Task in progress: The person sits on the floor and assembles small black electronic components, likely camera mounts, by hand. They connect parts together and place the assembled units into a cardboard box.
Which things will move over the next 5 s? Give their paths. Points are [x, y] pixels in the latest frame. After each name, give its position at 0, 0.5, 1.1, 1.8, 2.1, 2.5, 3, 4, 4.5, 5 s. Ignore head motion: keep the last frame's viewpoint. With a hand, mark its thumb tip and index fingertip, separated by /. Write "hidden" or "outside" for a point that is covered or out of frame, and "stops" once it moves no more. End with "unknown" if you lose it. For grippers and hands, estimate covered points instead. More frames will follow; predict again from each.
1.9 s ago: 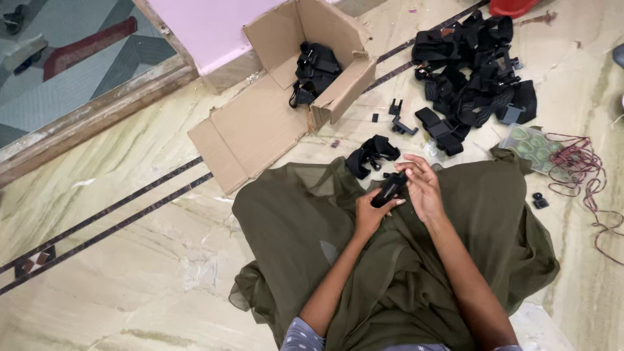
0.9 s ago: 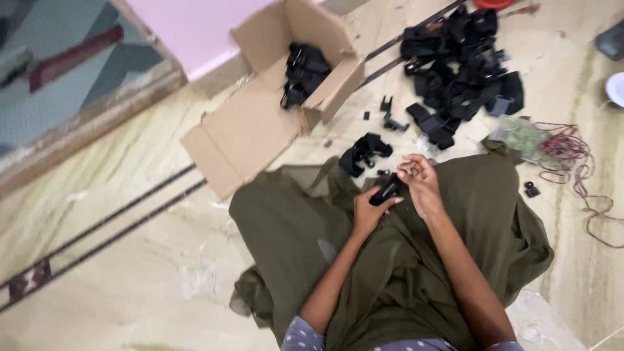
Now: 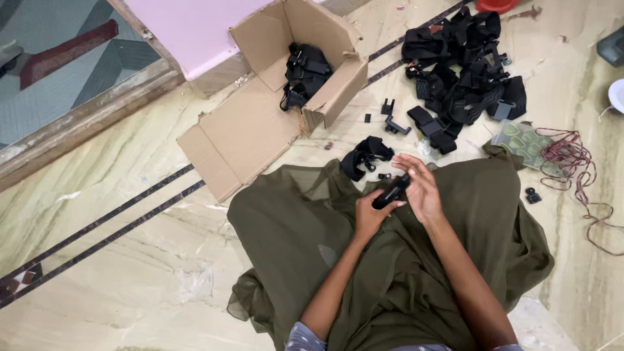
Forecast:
black phone clamp mount: [391, 192] [385, 189] [387, 192] [375, 189] [378, 190] [376, 192] [370, 187] [363, 184] stops
left hand: [400, 201]/[393, 197] [395, 198]/[391, 195] [397, 199]/[387, 192] [378, 195]/[370, 187] [374, 195]/[369, 188] [360, 196]/[364, 185] [359, 188]/[350, 173] [347, 177]/[341, 178] stops
right hand: [409, 174]/[404, 158] [404, 176]/[400, 161] [410, 175]/[410, 162] [396, 179]/[392, 171] [393, 178]/[395, 185] [402, 175]/[397, 181] [393, 180]/[388, 176] [388, 186]/[386, 176] [390, 185]/[388, 179] [391, 182]/[390, 189]

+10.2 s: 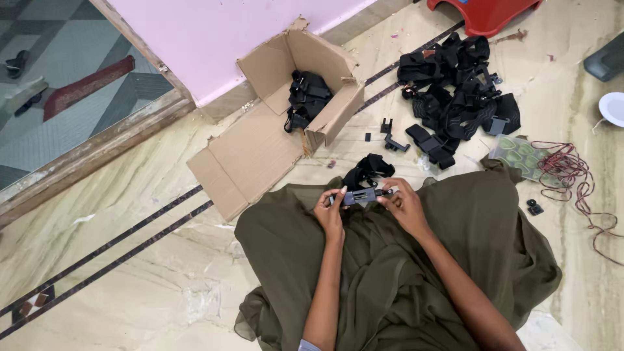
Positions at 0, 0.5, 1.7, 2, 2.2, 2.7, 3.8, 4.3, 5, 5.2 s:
black phone clamp mount: [359, 196] [358, 198] [359, 200] [358, 199] [357, 197] [358, 197] [358, 199] [357, 199] [362, 213] [355, 201]
left hand: [341, 189]/[340, 192] [342, 190]/[340, 191] [342, 190]/[341, 192] [342, 190]/[341, 193] [342, 190]/[340, 192] [342, 189]/[340, 191] [343, 190]/[341, 193] [339, 192]/[338, 195] [345, 207]/[343, 211] [341, 198]/[339, 201]

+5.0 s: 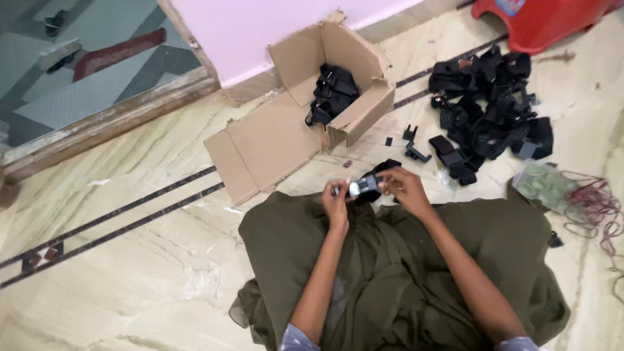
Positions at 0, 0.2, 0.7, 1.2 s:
black phone clamp mount: [361, 186] [356, 173] [353, 152] [357, 157]
left hand: [345, 179]/[342, 183] [342, 169]/[339, 172] [339, 145]/[338, 150] [343, 147]/[342, 150]
right hand: [382, 182]/[380, 177] [387, 161]/[383, 171] [373, 146]/[374, 137] [374, 146]/[374, 136]

